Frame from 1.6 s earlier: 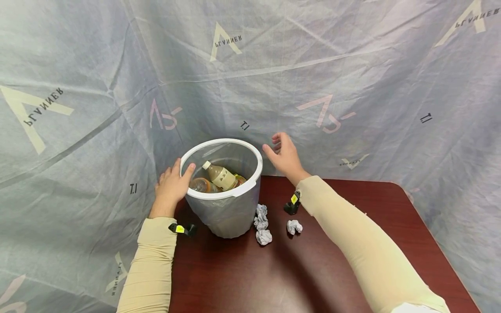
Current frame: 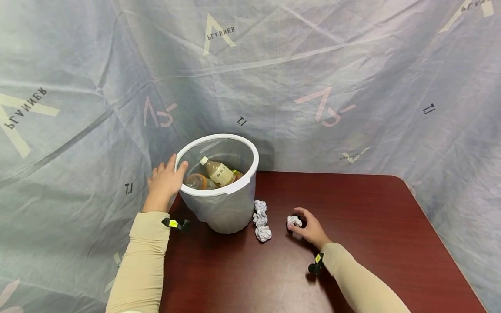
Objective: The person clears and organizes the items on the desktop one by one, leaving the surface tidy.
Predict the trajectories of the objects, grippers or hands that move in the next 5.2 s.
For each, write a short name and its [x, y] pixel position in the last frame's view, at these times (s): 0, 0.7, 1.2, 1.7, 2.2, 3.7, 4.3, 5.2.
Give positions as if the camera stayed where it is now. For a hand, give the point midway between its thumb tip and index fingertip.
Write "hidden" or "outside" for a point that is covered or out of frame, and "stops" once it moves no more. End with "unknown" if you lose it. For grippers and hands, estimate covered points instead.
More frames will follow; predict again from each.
crumpled white paper ball: [294, 223] [295, 223] [295, 213] [290, 186] [281, 158] [241, 144] [219, 181] [219, 181]
right hand: [292, 219] [292, 224] [293, 214] [289, 187] [279, 158] [237, 144] [242, 141] [271, 160]

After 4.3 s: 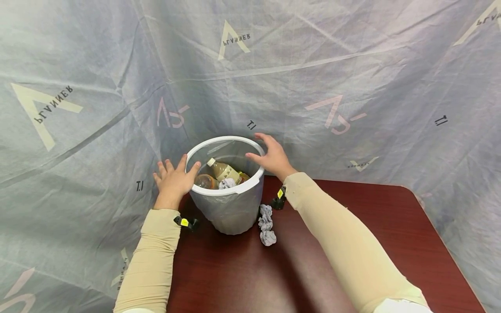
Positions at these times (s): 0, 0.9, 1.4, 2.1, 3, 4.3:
crumpled white paper ball: [265, 210] [265, 210] [265, 210] [265, 210] [268, 208] [281, 166]
right hand: [251, 145] [278, 164] [273, 189] [267, 205] [270, 208] [282, 166]

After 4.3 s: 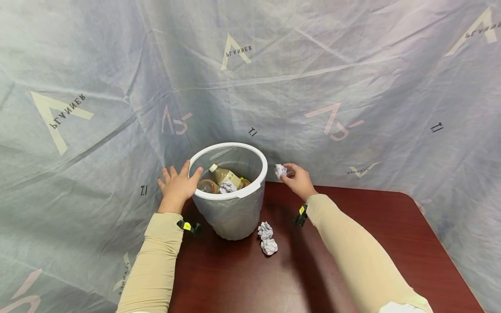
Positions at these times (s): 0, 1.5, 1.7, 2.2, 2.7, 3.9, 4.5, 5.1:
crumpled white paper ball: [281, 171] [258, 147] [256, 147] hidden hidden hidden hidden hidden
right hand: [282, 171] [260, 147] [259, 146] [268, 146] [273, 168] [269, 223] [264, 229] [270, 226]

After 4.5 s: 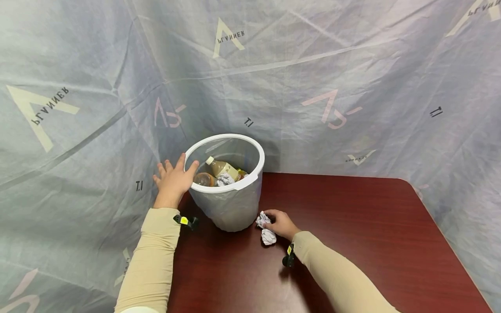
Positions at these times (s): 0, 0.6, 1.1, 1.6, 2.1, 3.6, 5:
crumpled white paper ball: [263, 220] [268, 216] [270, 217] [273, 202] [279, 181] [260, 139] [245, 171]
right hand: [264, 220] [269, 217] [273, 214] [278, 200] [284, 179] [266, 137] [277, 175]

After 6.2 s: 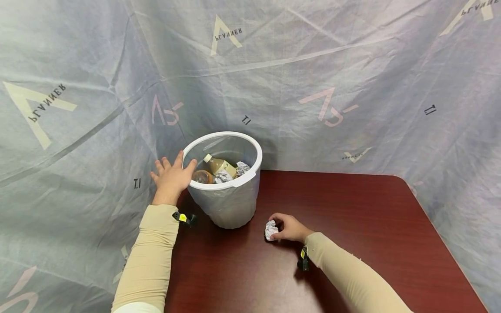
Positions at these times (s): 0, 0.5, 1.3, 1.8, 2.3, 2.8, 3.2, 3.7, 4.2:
gray waste bin with white rim: [224, 180] [224, 180] hidden hidden [245, 183] [252, 183] [253, 183] [256, 182] [276, 180]
crumpled white paper ball: [222, 177] [222, 177] hidden hidden [242, 178] [249, 180] [250, 180] [254, 179] [273, 176]
crumpled white paper ball: [243, 168] [243, 168] hidden hidden [262, 171] [269, 171] [271, 172] [275, 172] [295, 171]
crumpled white paper ball: [272, 230] [276, 227] [296, 175] [295, 153] [284, 138] [273, 146] [259, 166] [262, 166] [282, 164]
right hand: [270, 230] [275, 226] [296, 174] [295, 152] [284, 136] [274, 139] [278, 137] [282, 147] [304, 147]

